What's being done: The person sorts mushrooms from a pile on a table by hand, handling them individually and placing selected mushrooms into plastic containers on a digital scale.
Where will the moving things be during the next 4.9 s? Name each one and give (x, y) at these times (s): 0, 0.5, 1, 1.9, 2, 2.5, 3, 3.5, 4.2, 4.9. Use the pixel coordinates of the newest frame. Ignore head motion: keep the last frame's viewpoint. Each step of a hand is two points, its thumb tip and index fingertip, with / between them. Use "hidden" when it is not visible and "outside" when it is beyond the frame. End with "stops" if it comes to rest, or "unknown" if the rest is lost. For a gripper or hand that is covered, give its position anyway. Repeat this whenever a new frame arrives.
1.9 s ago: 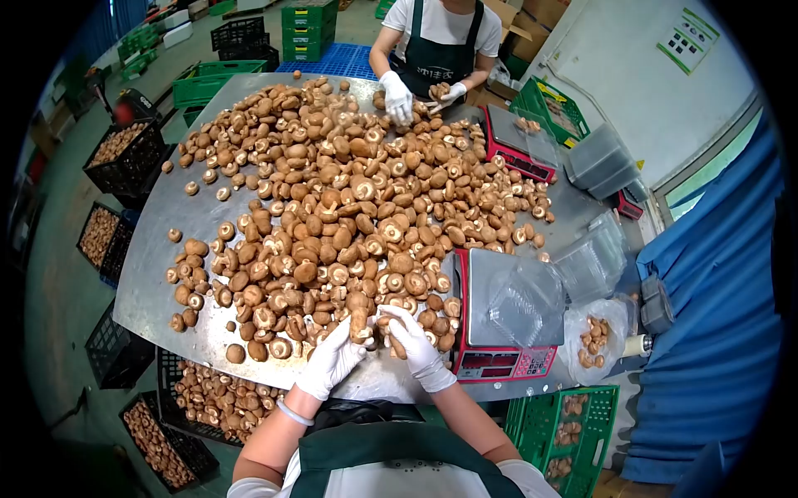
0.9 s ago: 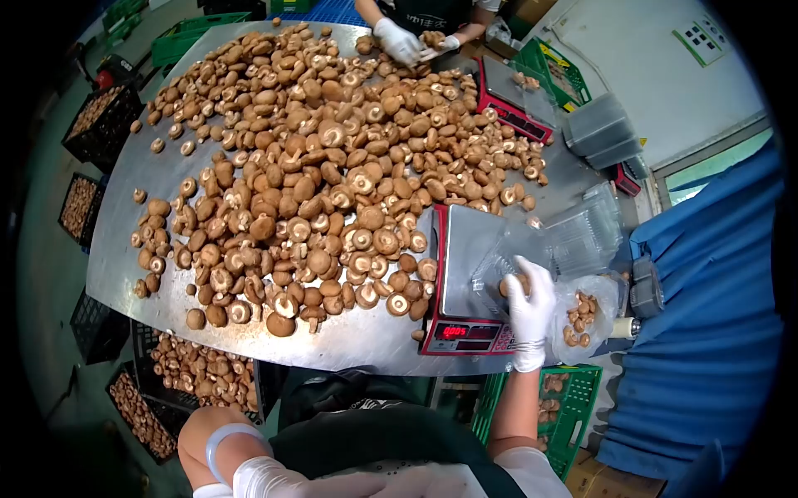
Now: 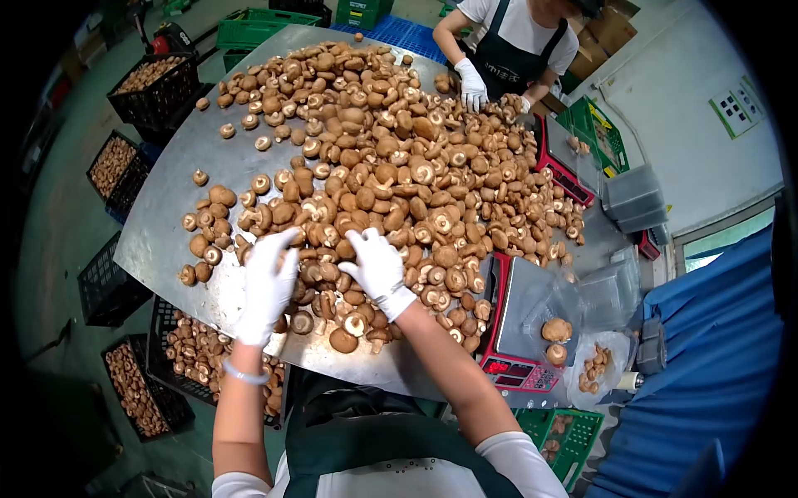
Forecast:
handful of brown mushrooms: hidden hidden (366, 254) (452, 294) (500, 305) (569, 336) (550, 333) stops
brown mushroom: hidden hidden hidden (391, 264) (424, 271) (560, 324) (469, 344) hidden hidden hidden
pair of brown mushrooms: hidden hidden hidden hidden hidden hidden hidden hidden (279, 196) (310, 220)
left hand: (294, 256)/(294, 232) (247, 256)/(247, 237) (177, 309)/(171, 294) (376, 259)/(382, 252) (414, 266)/(417, 257) (552, 330)/(559, 312) (483, 324)/(488, 312) (239, 273)/(225, 253) (195, 258)/(206, 253) (234, 201)/(227, 185)
right hand: (346, 263)/(353, 239) (370, 235)/(375, 215) (354, 265)/(358, 233) (496, 283)/(453, 270) (548, 305)/(508, 283) (600, 346)/(583, 325) (470, 360)/(482, 322) (326, 203)/(335, 197) (278, 224)/(276, 207) (324, 198)/(304, 200)

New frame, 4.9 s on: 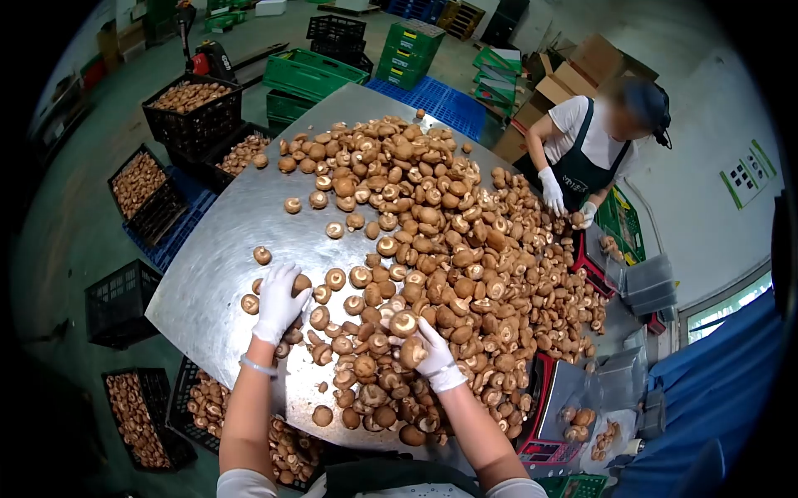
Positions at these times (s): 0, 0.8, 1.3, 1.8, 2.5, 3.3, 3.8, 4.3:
pair of brown mushrooms: (408, 339) (467, 378) (560, 409) (617, 411) (603, 430) hidden hidden hidden
brown mushroom: hidden (406, 306) (516, 393) (560, 431) (511, 463) hidden hidden hidden
brown mushroom: hidden hidden hidden hidden hidden (388, 421) (345, 460) hidden
left hand: (310, 296)/(300, 275) (403, 311)/(407, 290) (515, 386)/(518, 379) (562, 425)/(561, 418) (507, 455)/(505, 449) (392, 430)/(380, 417) (342, 447)/(353, 439) (269, 433)/(246, 419)
right hand: (420, 318)/(396, 313) (475, 369)/(458, 355) (574, 400)/(563, 386) (614, 415)/(617, 400) (524, 470)/(527, 444) (401, 417)/(418, 401) (370, 407)/(375, 379) (374, 428)/(368, 399)

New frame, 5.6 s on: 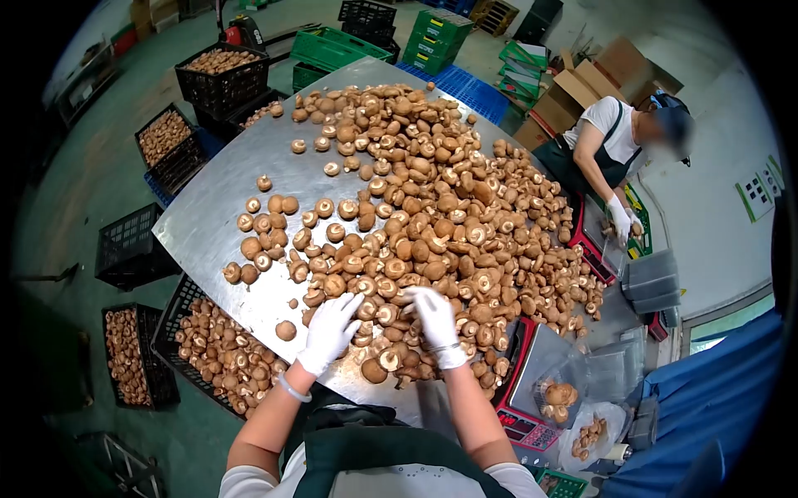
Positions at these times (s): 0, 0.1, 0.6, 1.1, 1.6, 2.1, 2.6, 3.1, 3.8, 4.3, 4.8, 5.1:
brown mushroom: hidden hidden (352, 298) (221, 307) hidden hidden hidden hidden hidden hidden hidden hidden
pair of brown mushrooms: hidden hidden hidden (428, 265) (456, 291) (470, 340) (521, 406) (594, 430) (517, 405) (436, 369) (425, 347) (437, 341)
brown mushroom: hidden hidden hidden hidden hidden (428, 266) (534, 359) (556, 412) (518, 416) hidden hidden hidden
left hand: (358, 325)/(359, 300) (365, 322)/(368, 297) (350, 300)/(348, 283) (211, 311)/(240, 301) (377, 262)/(379, 241) (416, 251)/(435, 262) (533, 373)/(539, 346) (560, 407)/(558, 400) (514, 419)/(511, 394) (296, 366)/(289, 344) (392, 307)/(396, 280) (375, 283)/(381, 259)
right hand: (417, 296)/(409, 288) (450, 283)/(447, 274) (430, 270)/(435, 257) (438, 263)/(431, 253) (476, 284)/(459, 269) (491, 332)/(471, 319) (534, 404)/(527, 394) (613, 422)/(602, 404) (536, 424)/(530, 393) (453, 360)/(435, 357) (432, 335)/(417, 332) (443, 330)/(430, 327)

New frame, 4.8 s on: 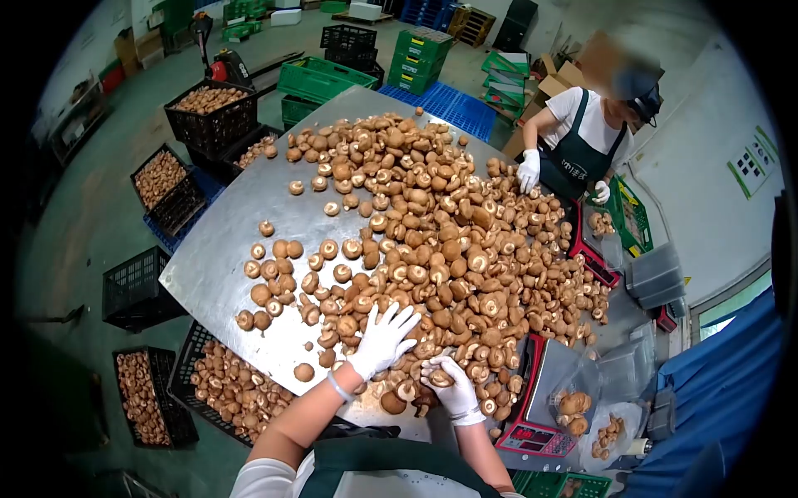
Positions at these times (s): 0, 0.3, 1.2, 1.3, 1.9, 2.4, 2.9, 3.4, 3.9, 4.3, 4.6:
round brown mushroom: hidden hidden hidden hidden (338, 271) (364, 286) (330, 316) (293, 341) (378, 349) (467, 386) (551, 396)
pair of brown mushrooms: hidden hidden hidden hidden hidden (434, 290) (447, 303) (461, 317) (475, 331) (510, 374) (606, 405)
left hand: (404, 342)/(406, 316) (386, 320)/(390, 297) (332, 296)/(332, 280) (350, 297)/(351, 273) (325, 262)/(344, 262) (361, 300)/(365, 264) (326, 324)/(324, 294) (281, 341)/(284, 320) (374, 364)/(376, 326) (463, 399)/(467, 371) (546, 409)/(553, 384)
right hand: (445, 365)/(431, 364) (456, 360)/(443, 357) (427, 283)/(433, 259) (411, 277)/(419, 247) (442, 259)/(438, 241) (446, 278)/(429, 271) (353, 341)/(347, 330) (444, 273)/(462, 263) (495, 322)/(475, 303) (526, 370)/(520, 352) (607, 405)/(612, 393)

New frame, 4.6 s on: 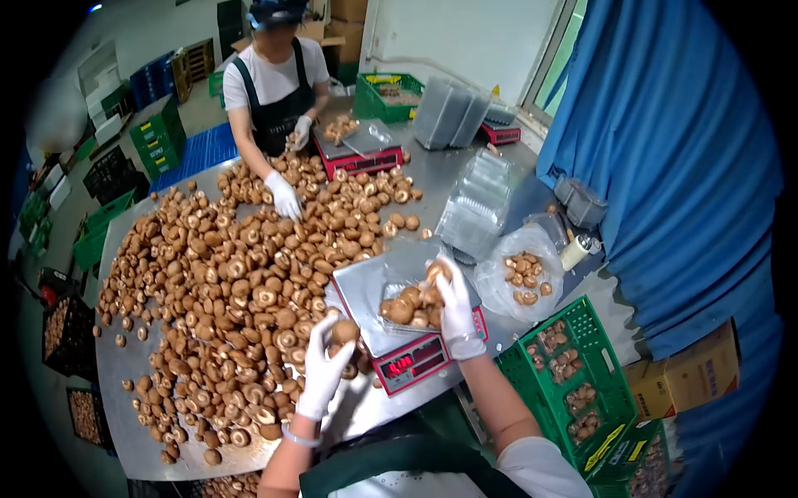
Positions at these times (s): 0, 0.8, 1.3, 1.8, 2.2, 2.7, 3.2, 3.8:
left hand: (351, 347)/(336, 319) (260, 378)/(250, 359) (216, 432)/(203, 426) (351, 328)/(346, 310) (369, 319)/(372, 317) (366, 323)/(359, 317) (363, 332)/(339, 306) (185, 406)/(158, 403)
right hand: (435, 278)/(433, 261) (435, 276)/(431, 251) (436, 305)/(430, 291) (464, 252)/(458, 252) (454, 317)/(462, 306) (468, 312)/(460, 314) (425, 318)/(428, 285) (386, 315)/(383, 288)

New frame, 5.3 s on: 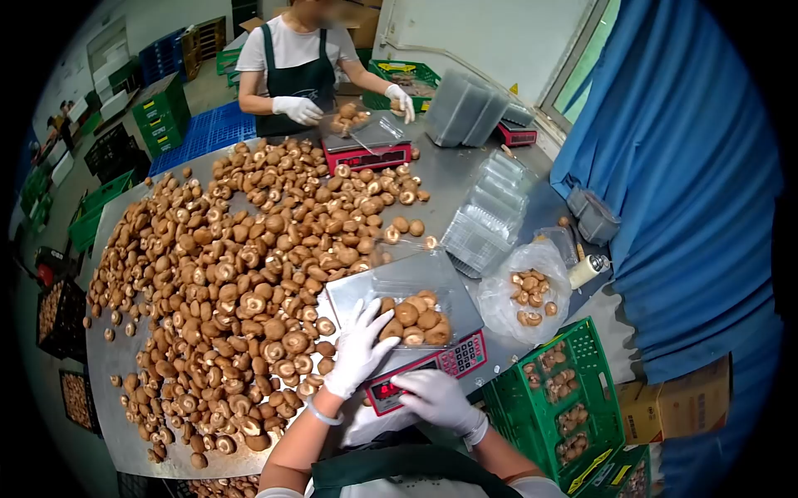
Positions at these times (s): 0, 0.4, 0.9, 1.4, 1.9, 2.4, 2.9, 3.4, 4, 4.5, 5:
clear plastic clamshell container: (413, 308) (407, 310) (408, 313) (408, 313) (408, 313) (408, 313) (408, 313) (408, 313) (408, 312) (401, 324) (386, 324)
brown mushroom: hidden hidden hidden hidden hidden hidden hidden (364, 279) (418, 307) stops
left hand: (390, 340)/(386, 314) (363, 346)/(351, 325) (362, 342)/(366, 339) (268, 313)/(262, 304) (268, 292)/(266, 276) (301, 305)/(330, 289) (282, 290)/(288, 277) (365, 293)/(359, 279) (386, 327)/(388, 299) (337, 340)/(343, 339) (379, 367)/(379, 365)
right hand: (403, 398)/(399, 378) (461, 268)/(451, 260) (463, 334)/(462, 328) (438, 342)/(452, 307) (471, 345)/(483, 323) (474, 340)/(478, 323) (473, 344)/(477, 328) (474, 346)/(479, 331) (442, 263)/(444, 252) (444, 320)/(454, 309) (442, 323)/(437, 330)

